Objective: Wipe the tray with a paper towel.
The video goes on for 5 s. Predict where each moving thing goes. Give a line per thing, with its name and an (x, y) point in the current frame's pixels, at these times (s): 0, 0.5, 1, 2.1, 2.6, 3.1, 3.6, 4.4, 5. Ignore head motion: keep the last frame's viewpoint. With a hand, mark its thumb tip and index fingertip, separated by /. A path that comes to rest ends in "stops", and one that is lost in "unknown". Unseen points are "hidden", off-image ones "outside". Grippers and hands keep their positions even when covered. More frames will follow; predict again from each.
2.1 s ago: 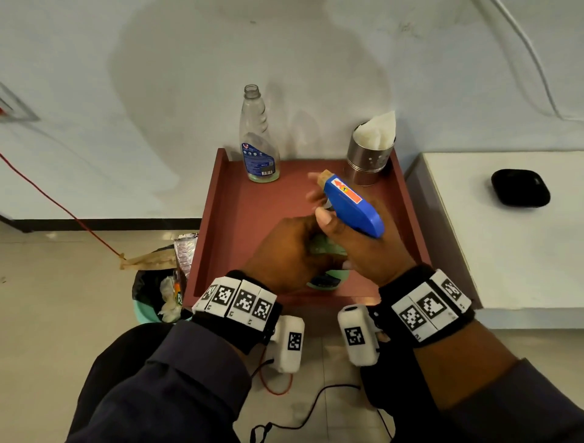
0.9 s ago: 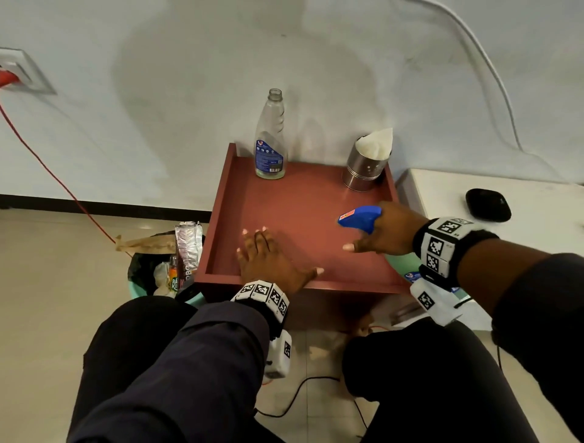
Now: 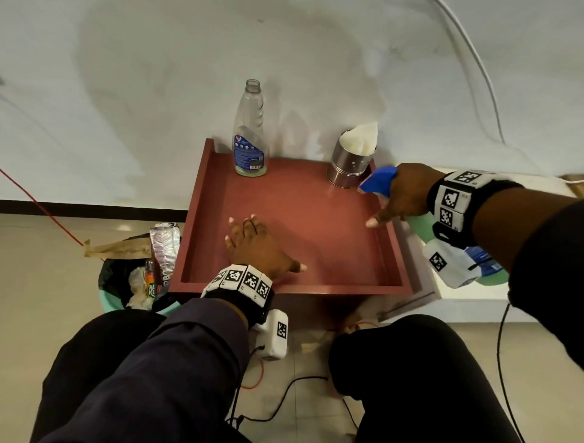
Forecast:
green spray bottle with blue trigger head: (425, 227) (419, 259) (404, 245) (318, 201) (316, 145) (311, 126) (310, 118) stops
white paper towel: hidden hidden hidden hidden hidden hidden hidden (344, 160) (308, 245)
left hand: (306, 264)/(248, 216) (310, 275)/(256, 223) (315, 269)/(265, 223) (307, 226)/(302, 214) (319, 188)/(309, 162) (294, 173)/(289, 148) (306, 170)/(283, 138) (328, 173)/(301, 145) (281, 219)/(273, 211)
right hand: (358, 224)/(374, 199) (353, 264)/(348, 219) (342, 235)/(369, 210) (309, 239)/(318, 221) (309, 186)/(312, 168) (304, 172)/(311, 156) (312, 166)/(313, 153) (340, 161)/(354, 154) (313, 233)/(321, 223)

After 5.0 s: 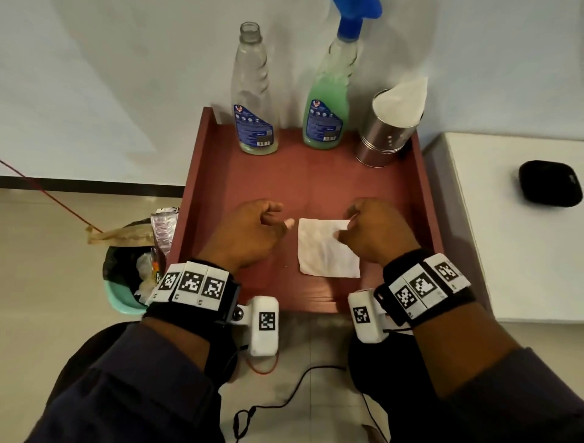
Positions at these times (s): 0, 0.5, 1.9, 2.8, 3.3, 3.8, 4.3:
white paper towel: (327, 248) (307, 256) (270, 202) (345, 183) (343, 203) (295, 220) (301, 207)
left hand: (292, 219)/(284, 206) (276, 217)/(275, 208) (257, 172)/(252, 173) (282, 208)/(272, 198) (270, 190)/(261, 186) (296, 208)/(291, 205) (277, 194)/(281, 192)
right hand: (334, 233)/(344, 220) (293, 260)/(297, 237) (262, 206)/(269, 200) (344, 187)/(350, 184) (340, 206)/(348, 199) (290, 198)/(292, 201) (300, 203)/(298, 189)

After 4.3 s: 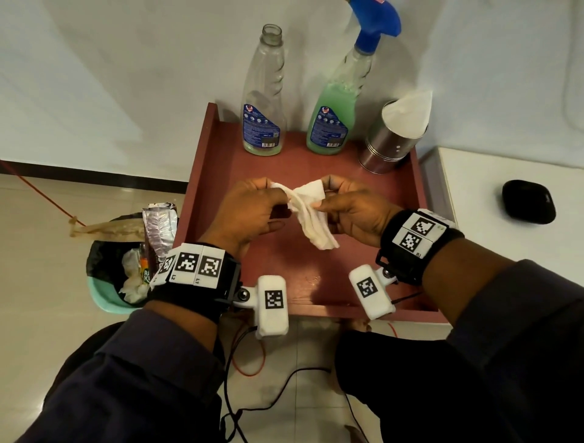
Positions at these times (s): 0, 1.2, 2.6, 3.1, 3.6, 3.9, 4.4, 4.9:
white paper towel: (310, 211) (304, 229) (325, 197) (316, 185) (315, 207) (319, 215) (331, 259) (286, 283)
left hand: (287, 197)/(292, 196) (293, 194)/(274, 188) (282, 173)/(271, 176) (271, 153)/(260, 154) (269, 153)/(255, 155) (273, 157)/(261, 158) (282, 162)/(270, 165) (272, 156)/(264, 160)
right hand: (309, 208)/(308, 193) (290, 215)/(306, 223) (315, 211)/(331, 186) (310, 198)/(324, 174) (319, 212)/(326, 186) (322, 208)/(319, 187) (327, 250)/(323, 244) (262, 262)/(268, 261)

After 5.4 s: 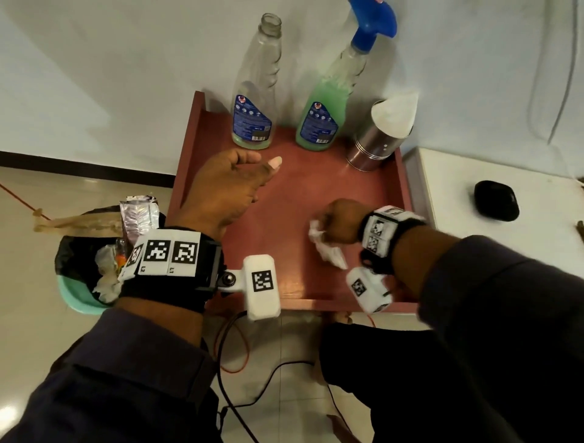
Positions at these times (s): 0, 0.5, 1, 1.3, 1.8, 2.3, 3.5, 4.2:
white paper towel: (326, 245) (283, 195) (307, 211) (298, 203) (299, 215) (299, 218) hidden hidden
left hand: (277, 152)/(264, 156) (292, 177)/(277, 180) (302, 199)/(311, 206) (286, 184)/(291, 188) (296, 196)/(302, 198) (293, 191)/(294, 196) (58, 194)/(60, 199) (282, 95)/(252, 71)
right hand: (322, 237)/(323, 234) (293, 194)/(292, 180) (317, 214)/(306, 204) (303, 225)/(308, 199) (325, 196)/(328, 187) (313, 199)/(320, 195) (284, 226)/(286, 221) (308, 213)/(312, 210)

